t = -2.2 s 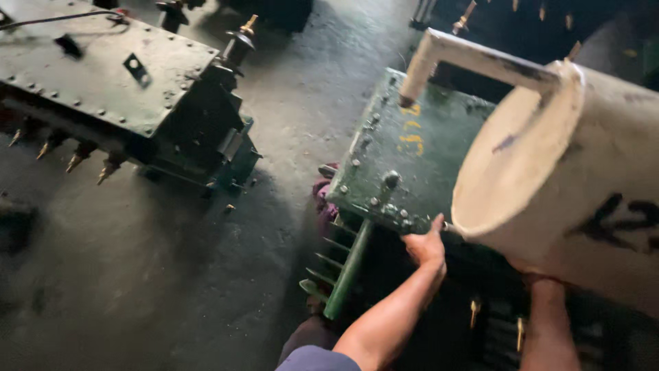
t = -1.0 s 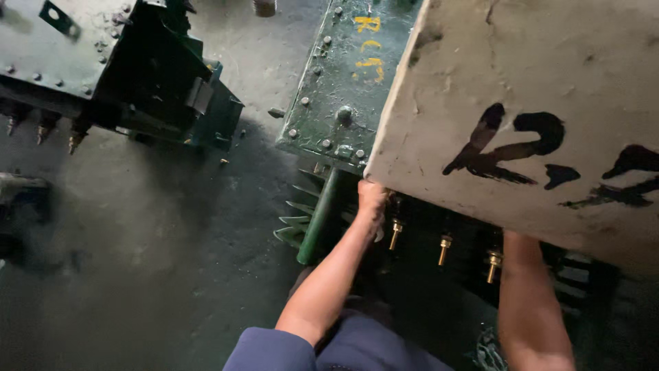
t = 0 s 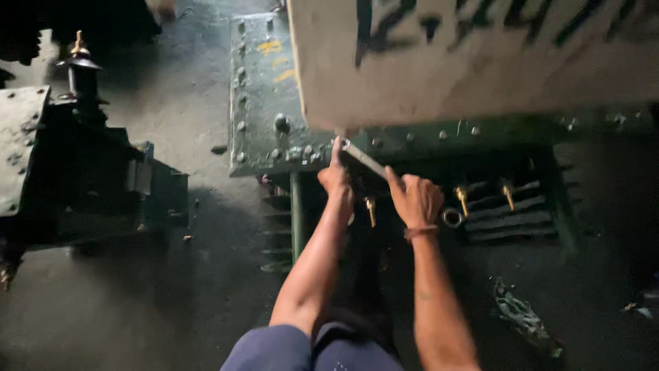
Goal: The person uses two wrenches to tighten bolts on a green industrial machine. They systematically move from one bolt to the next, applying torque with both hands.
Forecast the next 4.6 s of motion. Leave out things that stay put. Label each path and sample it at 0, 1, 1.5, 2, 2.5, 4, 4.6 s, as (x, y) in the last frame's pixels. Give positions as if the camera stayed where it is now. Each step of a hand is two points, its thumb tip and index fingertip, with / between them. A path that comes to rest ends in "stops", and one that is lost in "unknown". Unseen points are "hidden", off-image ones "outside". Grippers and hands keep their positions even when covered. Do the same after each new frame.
long steel ring wrench: (397, 180) (383, 124) (402, 132) (445, 163) (465, 164) (479, 175) (476, 190)
steel open-ended wrench: (349, 201) (343, 205) (340, 207) (383, 191) (380, 191) (381, 200) (380, 206)
left hand: (339, 142)/(345, 160) (334, 142)/(337, 157) (350, 169)/(344, 159) (377, 169)/(385, 168) (372, 170)/(376, 168) (371, 177)/(375, 172) (356, 178)/(377, 184)
right hand: (386, 174)/(405, 192) (386, 98)/(403, 93) (399, 113)/(421, 95) (435, 161)/(466, 175) (453, 161)/(471, 169) (479, 173)/(488, 186) (476, 188)/(487, 198)

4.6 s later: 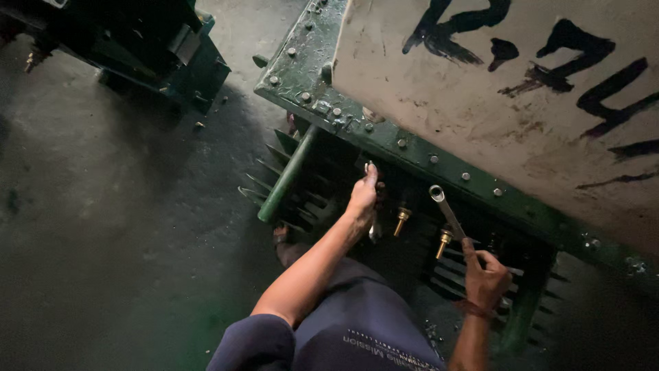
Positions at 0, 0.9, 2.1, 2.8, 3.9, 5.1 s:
long steel ring wrench: (465, 243) (461, 248) (480, 164) (468, 173) (467, 166) hidden
steel open-ended wrench: (374, 203) (394, 194) (411, 198) (422, 200) (417, 199) (406, 205)
left hand: (370, 165)/(385, 183) (390, 163)/(392, 155) (423, 141)/(404, 152) (432, 136)/(422, 149) (424, 146)/(413, 156) (410, 153)/(405, 161)
right hand: (467, 242)/(471, 256) (464, 249)/(468, 263) (476, 166)/(489, 188) (458, 173)/(472, 183) (444, 161)/(465, 147) (448, 151)/(466, 152)

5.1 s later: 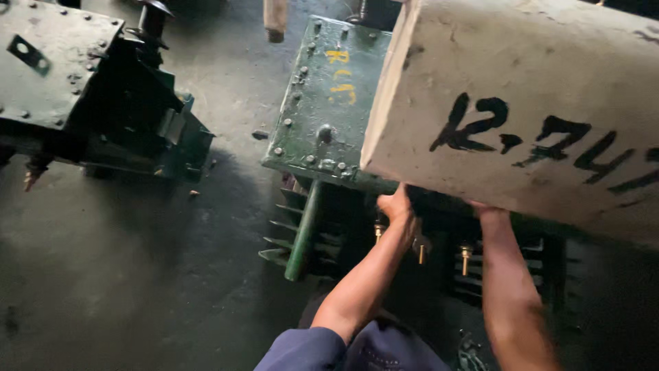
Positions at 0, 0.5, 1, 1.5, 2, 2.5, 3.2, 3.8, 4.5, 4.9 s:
long steel ring wrench: hidden hidden (463, 178) (459, 189) (455, 198) hidden hidden hidden hidden hidden
left hand: (406, 178)/(402, 186) (408, 173)/(405, 181) (414, 166)/(406, 176) (417, 163)/(409, 171) (417, 160)/(411, 176) (416, 160)/(402, 169) (421, 153)/(415, 171) (427, 160)/(409, 177) (424, 149)/(417, 170) (422, 153)/(417, 171)
right hand: (442, 171)/(457, 168) (460, 155)/(463, 146) (444, 171)/(451, 157) (455, 142)/(469, 142) (443, 189)/(459, 201) unknown

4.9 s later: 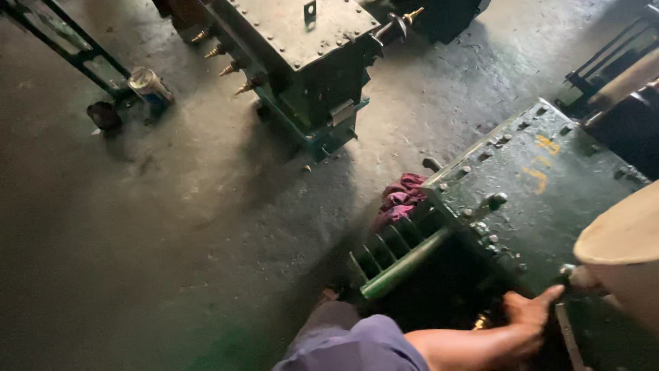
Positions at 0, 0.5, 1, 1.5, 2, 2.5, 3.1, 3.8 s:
long steel ring wrench: hidden hidden hidden (576, 354) (576, 356) (575, 357) (574, 367) outside
steel open-ended wrench: hidden hidden (516, 341) (515, 344) (513, 346) (511, 348) (503, 350) (494, 354)
left hand: (567, 284)/(541, 296) (554, 295)/(526, 297) (557, 285)/(526, 294) (572, 285)/(544, 297) (558, 297)/(532, 295) (551, 290)/(523, 292) (561, 282)/(539, 297) (506, 321)/(510, 312)

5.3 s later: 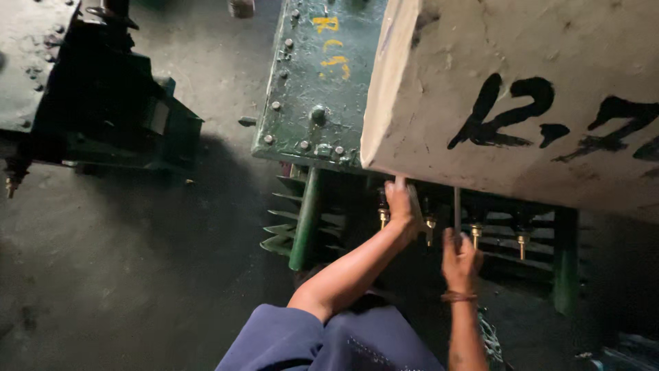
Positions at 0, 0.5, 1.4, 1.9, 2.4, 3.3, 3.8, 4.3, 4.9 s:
long steel ring wrench: (457, 227) (463, 208) (472, 177) (433, 228) (411, 237) (388, 237) (360, 222) (366, 225) (374, 222)
steel open-ended wrench: (416, 209) (419, 213) (410, 212) (405, 233) (413, 239) (423, 243) (435, 256) (426, 263) (421, 204)
left hand: (400, 172)/(407, 179) (408, 160)/(407, 167) (402, 151)/(400, 156) (397, 202)/(409, 209) (417, 211)/(425, 217) (397, 196)/(398, 203) (391, 184)/(388, 185) (390, 183)/(381, 194) (376, 228)/(380, 246)
right hand: (448, 229)/(452, 244) (491, 158)/(505, 142) (466, 177)/(486, 178) (440, 235)/(453, 237) (403, 264)/(416, 246) (403, 258)/(405, 249) (419, 270)/(417, 266) (430, 269)/(420, 281) (424, 200)/(415, 216)

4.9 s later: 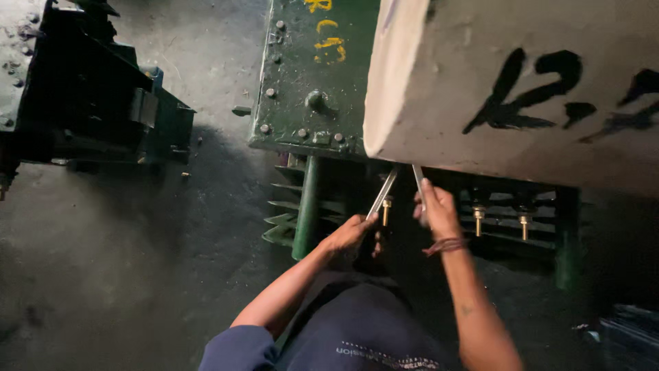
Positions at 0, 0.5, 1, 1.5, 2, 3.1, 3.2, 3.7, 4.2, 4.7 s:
long steel ring wrench: (375, 208) (365, 232) (385, 240) (376, 206) (367, 220) (486, 257) (483, 249) (477, 246) (423, 221) (466, 257)
steel open-ended wrench: (421, 189) (414, 222) (396, 233) (367, 236) (364, 264) (415, 188) (417, 186) (417, 192) (411, 200) (420, 199)
left hand: (377, 214)/(381, 232) (383, 243)/(361, 256) (400, 242)/(402, 254) (378, 230)/(376, 236) (357, 239)/(360, 239) (411, 157)/(410, 149) (413, 158)/(411, 151) (417, 160)/(420, 158) (418, 161)/(424, 161) (423, 169)/(423, 168)
right hand: (425, 184)/(416, 201) (411, 208)/(413, 219) (393, 206)/(389, 212) (379, 262)/(385, 240) (372, 212)/(365, 213) (493, 242)/(474, 257) (492, 237)/(473, 253) (463, 239)/(466, 252) (417, 229)/(417, 224) (452, 249)/(458, 264)

